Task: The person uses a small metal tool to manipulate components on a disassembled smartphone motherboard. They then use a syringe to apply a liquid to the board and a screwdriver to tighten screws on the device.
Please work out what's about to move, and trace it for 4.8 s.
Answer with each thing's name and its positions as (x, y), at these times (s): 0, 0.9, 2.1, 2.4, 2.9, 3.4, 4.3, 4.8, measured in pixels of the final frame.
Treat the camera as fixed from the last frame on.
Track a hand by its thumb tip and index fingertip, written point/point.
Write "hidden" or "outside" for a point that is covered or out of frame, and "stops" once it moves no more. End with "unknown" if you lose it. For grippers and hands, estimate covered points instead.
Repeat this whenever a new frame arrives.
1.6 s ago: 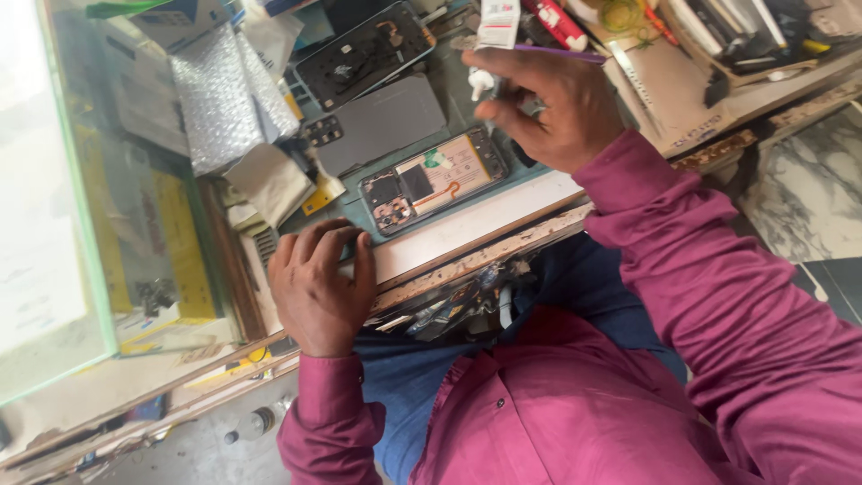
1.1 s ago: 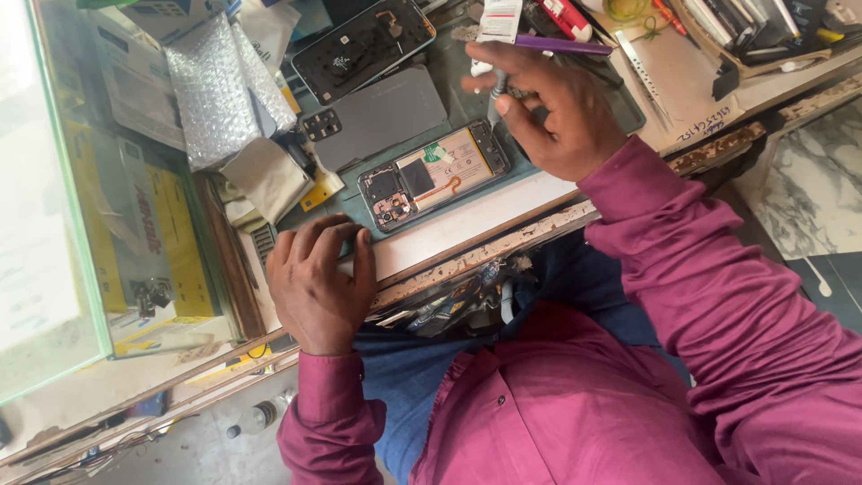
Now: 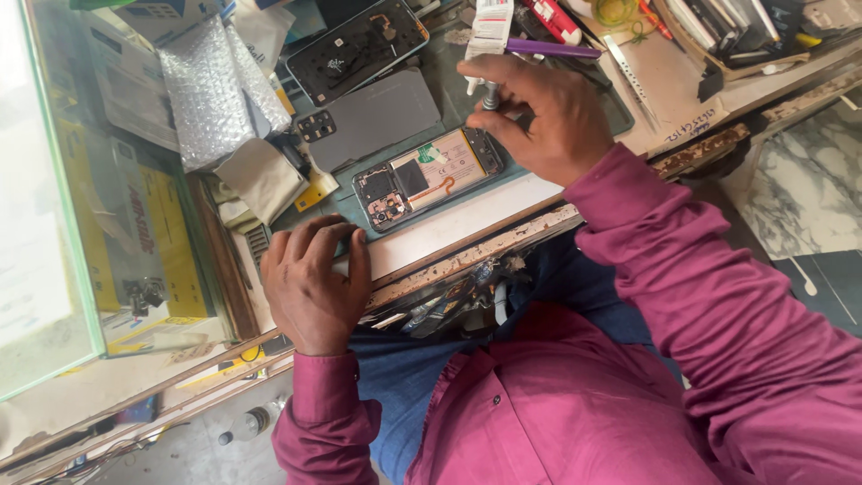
small grey precision screwdriver: (490, 101) (486, 112) (502, 124) (491, 130) (489, 139) (505, 137) (500, 122) (497, 127)
left hand: (358, 232)/(350, 231) (356, 240)/(350, 238) (346, 251)/(340, 251) (344, 250)/(338, 249) (345, 259)/(339, 257) (359, 254)/(351, 254) (362, 241)/(354, 240) (362, 249)/(354, 247)
right hand: (474, 120)/(471, 62) (474, 127)/(463, 63) (482, 143)/(500, 67) (470, 142)/(473, 91) (475, 152)/(463, 98) (514, 146)/(491, 86) (511, 129)/(476, 75) (481, 143)/(472, 86)

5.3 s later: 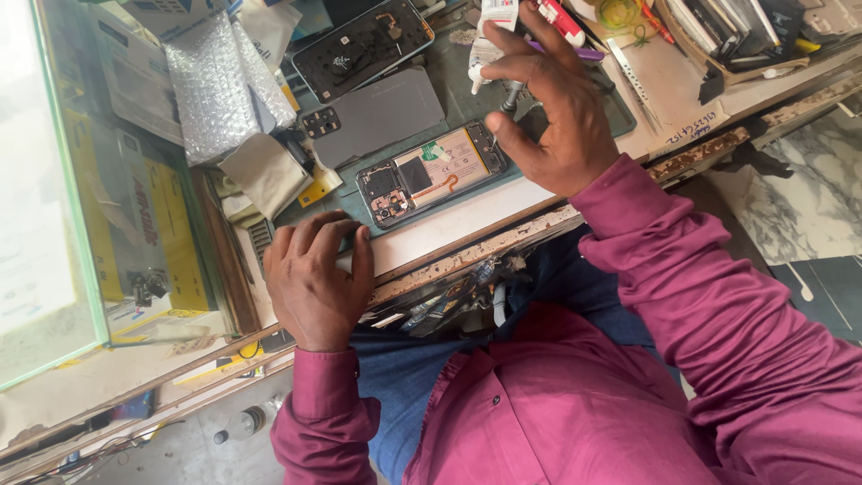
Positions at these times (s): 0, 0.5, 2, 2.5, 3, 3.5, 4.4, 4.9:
small grey precision screwdriver: (509, 105) (505, 105) (445, 141) (442, 169) (408, 300) (420, 284) (431, 261) (427, 254)
left hand: (362, 229)/(355, 227) (360, 231)/(351, 231) (307, 254)/(301, 256) (312, 268)/(308, 271) (272, 384)/(267, 387) (284, 370)/(278, 373) (296, 351)/(290, 353) (296, 353)/(291, 355)
right hand: (491, 122)/(489, 74) (487, 123)/(484, 71) (443, 146)/(437, 84) (431, 181)/(441, 123) (392, 310)/(403, 251) (422, 292)/(418, 241) (415, 271)/(421, 227) (413, 264)/(424, 224)

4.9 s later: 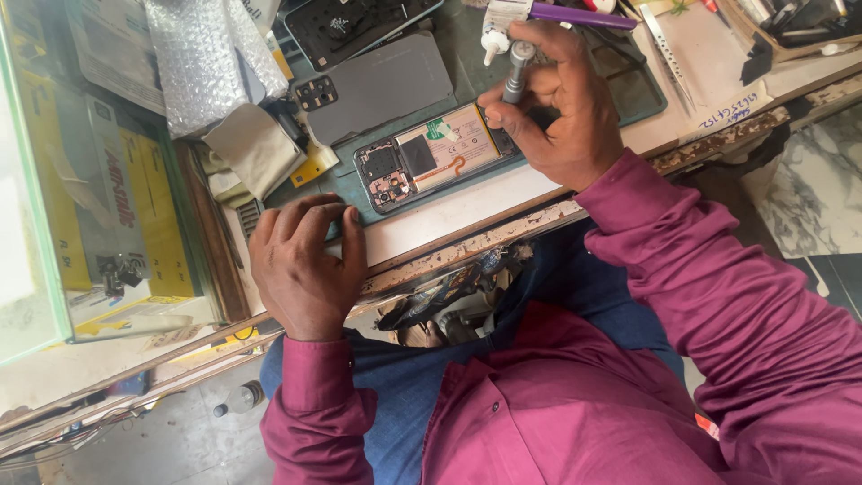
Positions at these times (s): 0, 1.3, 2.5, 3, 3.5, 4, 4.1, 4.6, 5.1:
small grey precision screwdriver: (513, 85) (526, 62) (528, 112) (525, 115) stops
right hand: (490, 109)/(520, 30) (511, 71)/(546, 6) (495, 135)/(536, 66) (496, 136)/(531, 68) (503, 127)/(516, 75) (514, 119)/(529, 63) (510, 121)/(527, 62) (514, 118)/(524, 57) (519, 119)/(525, 53)

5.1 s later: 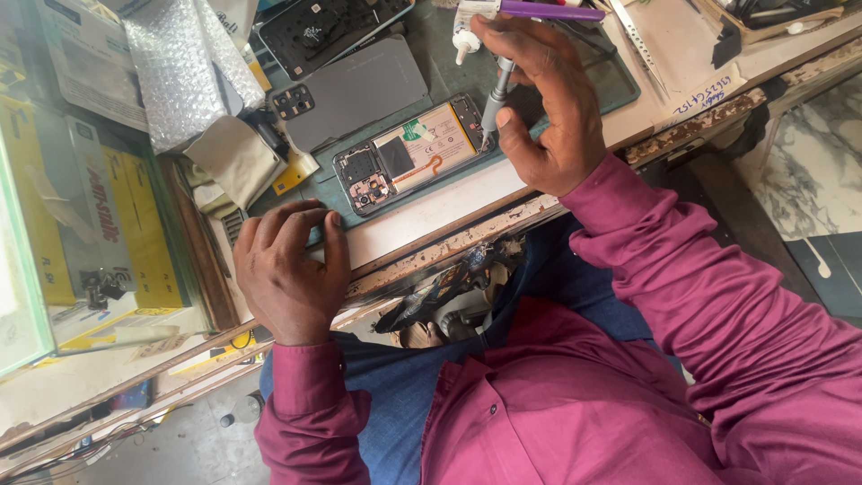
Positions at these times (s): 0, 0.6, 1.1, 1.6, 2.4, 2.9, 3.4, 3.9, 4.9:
small grey precision screwdriver: (494, 102) (493, 110) (496, 104) (492, 106) (496, 104) (499, 95) (484, 50) (483, 52) (478, 57)
right hand: (494, 109)/(495, 40) (466, 127)/(484, 59) (473, 122)/(489, 53) (468, 130)/(486, 51) (470, 126)/(491, 55) (483, 104)/(510, 31) (461, 62)/outside (457, 66)/(476, 7) (458, 69)/(464, 9)

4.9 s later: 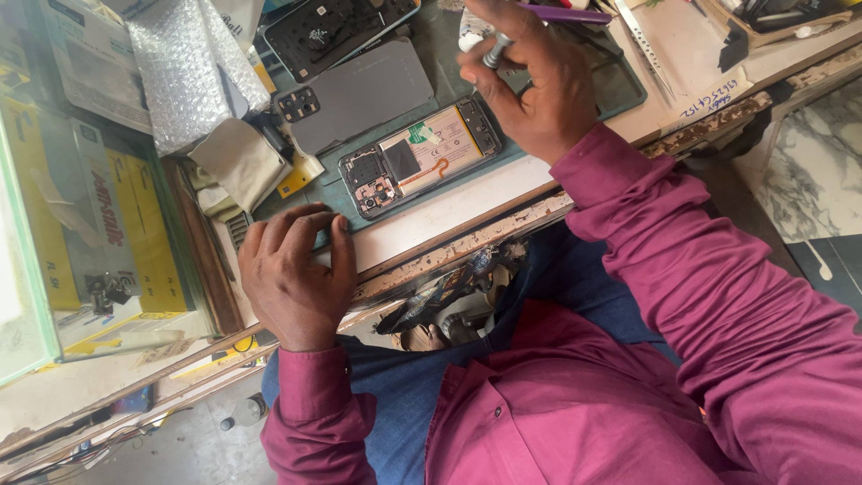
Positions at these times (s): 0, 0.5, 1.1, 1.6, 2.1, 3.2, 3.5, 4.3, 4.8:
small grey precision screwdriver: (492, 57) (493, 52) (495, 51) (494, 54) (495, 54) (536, 63) (570, 65) (515, 29) (492, 62)
left hand: (336, 218)/(331, 220) (336, 220)/(330, 222) (338, 220)/(332, 223) (336, 219)/(331, 222) (337, 221)/(330, 223) (369, 225)/(362, 230) (393, 215)/(384, 222) (375, 199)/(361, 197) (375, 206)/(347, 205)
right hand: (469, 70)/(478, 7) (475, 59)/outside (499, 67)/outside (506, 66)/outside (512, 66)/(512, 1) (512, 70)/(533, 22) (539, 74)/outside (501, 51)/outside (482, 70)/(483, 9)

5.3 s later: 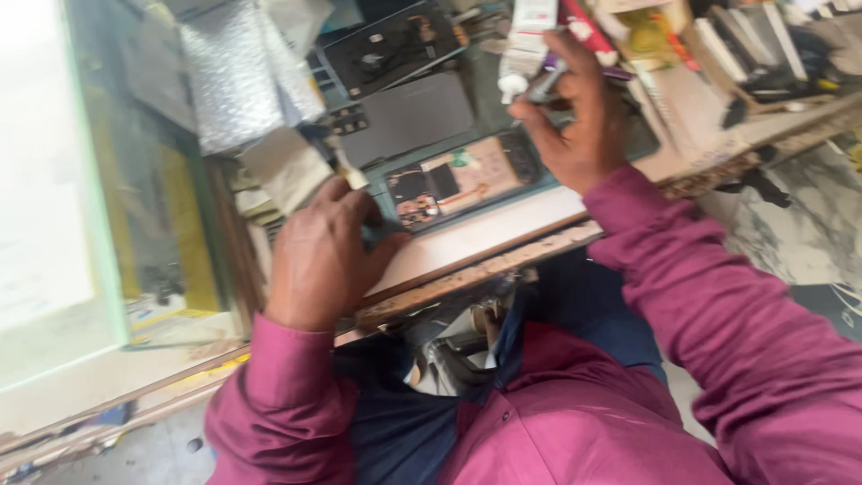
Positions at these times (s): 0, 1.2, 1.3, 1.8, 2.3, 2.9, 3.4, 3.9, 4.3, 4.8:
small grey precision screwdriver: (541, 88) (427, 109) (427, 110) (419, 116) (419, 129) (409, 128) (412, 117) (413, 120) stops
left hand: (405, 238)/(373, 225) (385, 224)/(376, 201) (386, 224)/(375, 201) (387, 229)/(373, 205) (388, 237)/(374, 214) stops
right hand: (523, 104)/(552, 42) (410, 135)/(413, 60) (408, 138)/(407, 63) (401, 150)/(396, 77) (396, 165)/(396, 95) (402, 150)/(386, 85) (427, 131)/(384, 67) (421, 132)/(388, 74) (417, 130)/(395, 75) (408, 142)/(386, 84)

